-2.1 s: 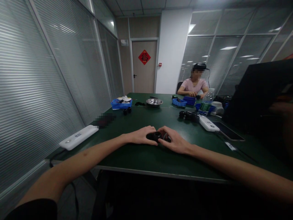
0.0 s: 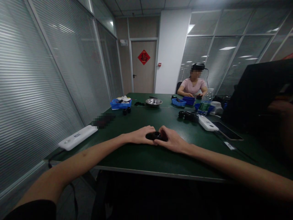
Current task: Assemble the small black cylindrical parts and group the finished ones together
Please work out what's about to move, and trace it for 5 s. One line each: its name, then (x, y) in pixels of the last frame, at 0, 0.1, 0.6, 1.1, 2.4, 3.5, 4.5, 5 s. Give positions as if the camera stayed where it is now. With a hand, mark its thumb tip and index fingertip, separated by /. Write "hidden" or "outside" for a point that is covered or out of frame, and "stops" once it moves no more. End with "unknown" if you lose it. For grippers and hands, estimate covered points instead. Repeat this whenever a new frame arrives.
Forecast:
right hand: (155, 142)/(160, 136) (154, 142)/(161, 139) (155, 142)/(162, 141) (157, 141)/(162, 141) (161, 134)/(163, 142) stops

